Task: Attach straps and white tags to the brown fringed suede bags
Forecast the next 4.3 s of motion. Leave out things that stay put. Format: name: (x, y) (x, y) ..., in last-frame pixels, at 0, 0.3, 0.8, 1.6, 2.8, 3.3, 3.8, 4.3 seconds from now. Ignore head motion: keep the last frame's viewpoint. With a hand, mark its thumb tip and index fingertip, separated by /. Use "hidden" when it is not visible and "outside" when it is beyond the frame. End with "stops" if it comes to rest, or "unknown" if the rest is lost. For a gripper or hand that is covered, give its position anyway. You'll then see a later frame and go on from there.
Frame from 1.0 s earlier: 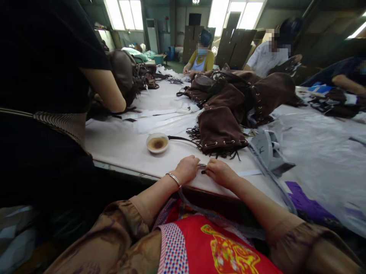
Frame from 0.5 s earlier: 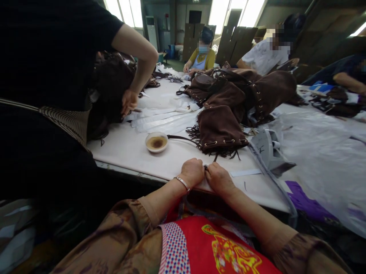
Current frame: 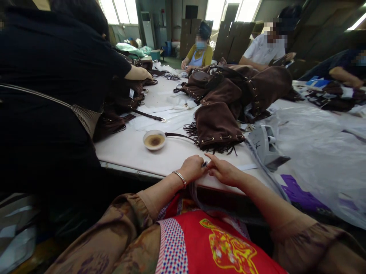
right hand: (214, 170)/(205, 155) (210, 169)/(214, 170) (211, 173)/(208, 174) (211, 171)/(211, 172) (210, 170)/(212, 169) (209, 172)/(210, 173) (207, 168)/(213, 168) (209, 172)/(209, 169)

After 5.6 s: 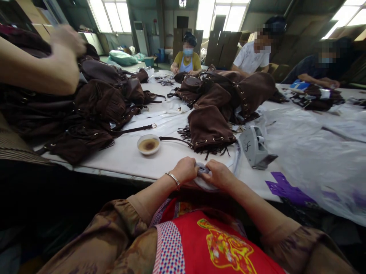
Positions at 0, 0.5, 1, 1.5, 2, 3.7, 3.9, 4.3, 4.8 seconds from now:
plastic-sleeved strap: (202, 170) (202, 172) (202, 174) (205, 170) (205, 170) (205, 161) (202, 166) stops
right hand: (203, 172)/(207, 172) (205, 167)/(206, 167) (207, 169)/(207, 172) (205, 172)/(209, 171) (212, 178)/(208, 169) (209, 174)/(209, 172) (210, 174)/(205, 172) (204, 177)/(205, 176) (206, 172)/(207, 174)

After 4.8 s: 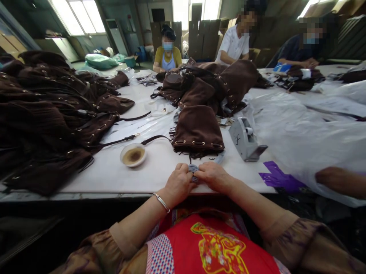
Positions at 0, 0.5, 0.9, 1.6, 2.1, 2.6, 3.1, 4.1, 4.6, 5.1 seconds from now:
plastic-sleeved strap: (193, 171) (192, 164) (196, 167) (200, 171) (203, 171) (204, 171) (206, 173) (211, 174) (210, 172) (208, 170)
white and brown paper strip: hidden (214, 172) (209, 172) (227, 183) (216, 180) (214, 181) (214, 180) (212, 182) (208, 179) (205, 176)
left hand: (197, 183)/(192, 179) (196, 169)/(193, 171) (196, 161)/(196, 167) (197, 165)/(199, 167) (198, 166)/(202, 168) (200, 166)/(203, 168) (203, 169)/(204, 172) (212, 176)/(207, 180) unknown
right hand: (197, 177)/(199, 178) (225, 173)/(219, 167) (219, 176)/(218, 178) (224, 183)/(222, 187) (219, 181)/(225, 192) (218, 183)/(223, 194) (216, 182)/(223, 190) (213, 180)/(210, 186) unknown

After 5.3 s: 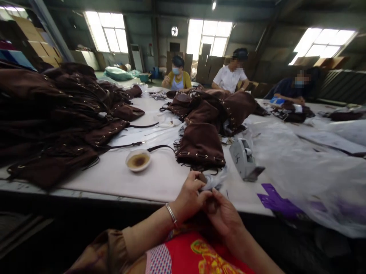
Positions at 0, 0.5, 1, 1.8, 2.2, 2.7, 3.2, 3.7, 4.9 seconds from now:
plastic-sleeved strap: (210, 183) (211, 183) (211, 181) (204, 190) (204, 192) (203, 191) (203, 194) (202, 194) (202, 182)
white and brown paper strip: (206, 186) (207, 191) (207, 188) (205, 191) (205, 193) (204, 192) (203, 193) (202, 194) (203, 184)
left hand: (209, 193)/(208, 194) (210, 193)/(205, 188) (208, 189)/(206, 190) (206, 195)/(209, 197) (209, 196)/(209, 198) (209, 197)/(204, 201) (209, 199)/(203, 203) (206, 203)/(204, 201) (204, 186)/(205, 190)
right hand: (211, 190)/(210, 187) (213, 190)/(211, 185) (213, 190)/(209, 188) (207, 188)/(206, 194) (208, 188)/(206, 186) (206, 187)/(209, 192) (207, 192)/(208, 197) (206, 193)/(208, 198) (263, 163)/(261, 161)

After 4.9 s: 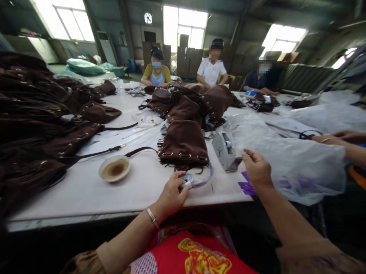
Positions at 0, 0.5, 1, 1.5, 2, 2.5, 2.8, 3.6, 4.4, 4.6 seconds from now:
plastic-sleeved strap: (186, 182) (189, 182) (190, 181) (191, 180) (197, 182) (196, 179) (194, 180) (211, 175) (201, 162) (205, 162)
brown strap with gold clasp: (142, 148) (142, 148) (142, 148) (142, 148) (142, 148) (142, 148) (142, 148) (142, 148) (162, 176) (170, 185)
white and brown paper strip: (188, 184) (190, 184) (190, 185) (192, 185) (196, 188) (195, 186) (195, 184) (212, 178) (203, 163) (206, 165)
left hand: (189, 186)/(190, 189) (191, 185)/(192, 190) (192, 185)/(193, 189) (193, 190)/(195, 187) (194, 194)/(198, 189) (195, 192)/(198, 186) (194, 187)/(196, 188) (169, 164)/(172, 153) (167, 152)/(169, 150) (172, 160)/(173, 160)
right hand: (241, 155)/(240, 153) (238, 153)/(239, 155) (239, 165)/(240, 168) (197, 186)/(199, 193) (194, 186)/(201, 194) (196, 192)/(199, 194) (197, 187)/(199, 191) (212, 178)/(217, 183) (204, 163)/(208, 161) (177, 186)/(184, 167)

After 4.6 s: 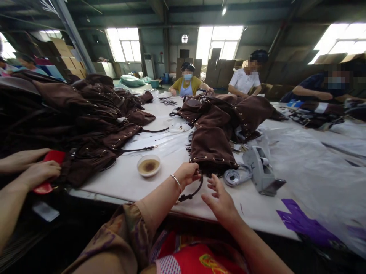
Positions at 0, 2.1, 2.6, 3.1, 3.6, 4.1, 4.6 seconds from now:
brown fringed suede bag: (212, 149) (201, 154) stops
brown strap with gold clasp: (194, 192) (183, 188) (193, 185) (203, 182) (206, 186) (200, 184) (208, 193)
small white translucent wrapper: hidden hidden hidden hidden (296, 201) (213, 199) (226, 190)
left hand: (200, 167)/(200, 167) (205, 186)/(206, 186) unknown
right hand: (204, 194)/(212, 176) (259, 184)/(264, 202) (343, 221)/(340, 215) (352, 226)/(358, 233) (300, 209)/(295, 206) (211, 200)/(209, 203) (227, 188)/(229, 193)

